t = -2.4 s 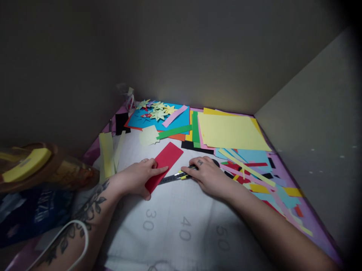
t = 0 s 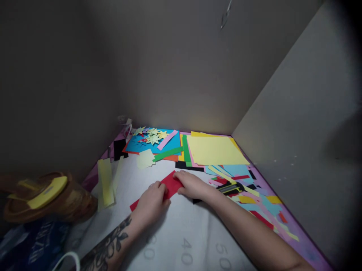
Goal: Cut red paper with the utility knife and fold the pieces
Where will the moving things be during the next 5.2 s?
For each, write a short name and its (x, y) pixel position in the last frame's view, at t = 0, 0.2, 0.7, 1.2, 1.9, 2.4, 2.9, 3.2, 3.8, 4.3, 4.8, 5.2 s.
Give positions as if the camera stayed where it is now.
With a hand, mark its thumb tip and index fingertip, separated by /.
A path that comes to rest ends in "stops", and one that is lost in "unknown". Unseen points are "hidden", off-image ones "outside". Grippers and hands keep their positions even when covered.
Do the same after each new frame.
black and yellow utility knife: (222, 190) (222, 190) (222, 190) (222, 190) (222, 190) (220, 189) (217, 179) (233, 166) (207, 176) (205, 178) (204, 180) (202, 183)
folded red paper: (161, 190) (162, 188) (163, 188) (160, 192) (158, 194) (160, 197) (163, 187) (160, 188) (156, 184) (156, 184) (155, 185) (152, 188)
long thin red paper strip: hidden (179, 187) (220, 174) stops
left hand: (167, 200)/(165, 196) (168, 194)/(164, 192) (169, 195)/(166, 177) (167, 217)/(155, 191) (151, 202)/(145, 189) (160, 191)/(156, 192) (166, 194)/(164, 181) (169, 194)/(165, 172) (160, 181)/(157, 169) (161, 182)/(157, 170) (165, 188)/(162, 175) (164, 192)/(167, 183)
right hand: (179, 192)/(173, 179) (186, 185)/(184, 187) (215, 184)/(209, 184) (160, 215)/(156, 184) (199, 182)/(190, 173) (220, 195)/(212, 191) (216, 182)/(212, 175) (230, 170)/(232, 162) (214, 183)/(207, 173) (213, 185)/(205, 176) (212, 185)/(203, 177) (210, 186)/(201, 178)

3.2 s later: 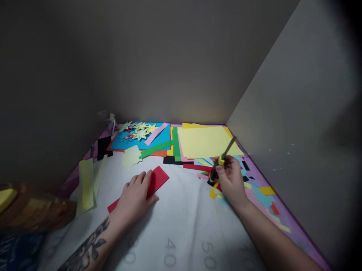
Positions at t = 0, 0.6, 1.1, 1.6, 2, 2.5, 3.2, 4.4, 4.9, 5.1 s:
black and yellow utility knife: (221, 161) (194, 173) (193, 175) (192, 177) (189, 180) (182, 178) (179, 179) (183, 184) stops
folded red paper: (144, 188) (141, 184) (141, 183) (140, 184) (137, 188) (137, 188) (137, 188) (137, 188) (140, 190) (139, 199)
left hand: (154, 193)/(151, 171) (145, 181)/(143, 168) (145, 181)/(143, 169) (150, 187)/(148, 173) (149, 191)/(154, 181) (142, 188)/(156, 179) (143, 188)/(156, 177) (145, 187)/(156, 177) (140, 188)/(137, 181) (141, 188)/(136, 186)
right hand: (219, 165)/(222, 156) (203, 179)/(196, 168) (202, 180)/(194, 172) (201, 181)/(192, 172) (198, 182)/(189, 174) (192, 180)/(181, 174) (189, 181)/(178, 174) (194, 187)/(182, 180) (194, 187)/(182, 179) (193, 183)/(181, 177)

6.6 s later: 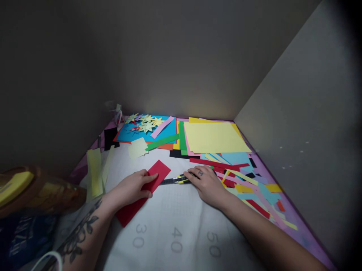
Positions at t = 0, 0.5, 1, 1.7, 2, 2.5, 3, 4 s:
black and yellow utility knife: (184, 178) (183, 180) (183, 182) (184, 173) (184, 173) (183, 176) (182, 179) (178, 185)
folded red paper: (145, 190) (145, 190) (146, 186) stops
left hand: (149, 192)/(158, 175) (150, 192)/(158, 176) (127, 219)/(149, 190) (139, 217)/(147, 193) (140, 195)/(153, 179) (144, 188)/(154, 174) stops
right hand: (197, 180)/(184, 174) (195, 182)/(182, 175) (195, 183)/(182, 176) (194, 174)/(183, 168) (195, 175)/(183, 168) (194, 177)/(182, 170) (194, 180)/(181, 173) (189, 184)/(177, 179)

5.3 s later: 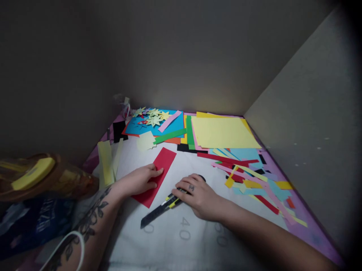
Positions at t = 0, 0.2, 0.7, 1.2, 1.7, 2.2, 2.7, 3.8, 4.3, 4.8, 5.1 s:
black and yellow utility knife: (173, 201) (192, 173) (200, 164) (200, 164) (199, 164) (190, 167) (191, 166) (201, 163) (204, 167) (204, 168) (203, 170)
folded red paper: (154, 176) (155, 176) (156, 176) (156, 176) (156, 176) (156, 175) (155, 176) (166, 169) (168, 173) (158, 170) (159, 170)
left hand: (156, 182)/(164, 176) (160, 173)/(162, 166) (166, 176)/(160, 164) (166, 178)/(161, 166) (167, 179)/(161, 167) (165, 173)/(158, 161) (156, 164)/(156, 162) (161, 177)/(165, 177) (173, 181)/(173, 162) (166, 176)/(174, 170) (166, 171)/(172, 164)
right hand: (187, 197)/(172, 192) (206, 177)/(192, 167) (211, 168)/(201, 159) (211, 168)/(200, 159) (211, 168)/(200, 159) (201, 171)/(190, 161) (201, 170)/(192, 162) (209, 167)/(200, 158) (213, 168)/(201, 163) (213, 170)/(201, 164) (212, 172)/(201, 165)

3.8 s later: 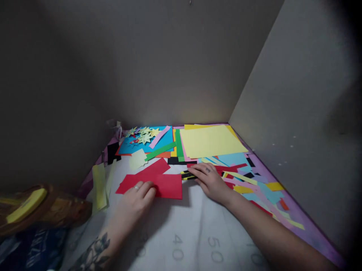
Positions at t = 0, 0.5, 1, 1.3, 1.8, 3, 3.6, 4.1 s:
black and yellow utility knife: (189, 175) (194, 178) (195, 180) (194, 181) (192, 182) stops
left hand: (151, 194)/(155, 194) (165, 197)/(164, 177) (158, 192)/(166, 186) (158, 188)/(164, 180) (159, 186)/(163, 176) (160, 186)/(162, 176) (160, 186)/(163, 176) (153, 184)/(153, 181)
right hand: (198, 177)/(188, 170) (202, 179)/(191, 174) (203, 180)/(192, 176) (202, 182)/(191, 177) (201, 183)/(190, 178) stops

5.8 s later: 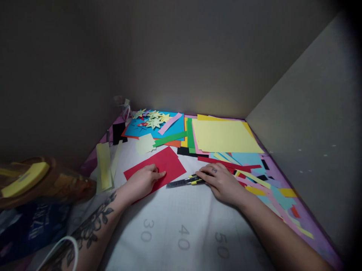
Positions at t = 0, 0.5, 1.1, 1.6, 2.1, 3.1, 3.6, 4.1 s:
black and yellow utility knife: (197, 179) (200, 176) (194, 178) (192, 178) (190, 180) (186, 182) (184, 183) (180, 185)
left hand: (163, 175)/(165, 178) (163, 176)/(166, 178) (163, 175)/(166, 177) (163, 176)/(166, 178) (160, 180)/(168, 175) (154, 182)/(167, 179) stops
right hand: (209, 179)/(195, 174) (212, 177)/(199, 171) (204, 180)/(192, 172) (202, 180)/(190, 174) (200, 181)/(187, 175) (197, 184)/(183, 177) (195, 185)/(181, 178) (191, 188)/(177, 181)

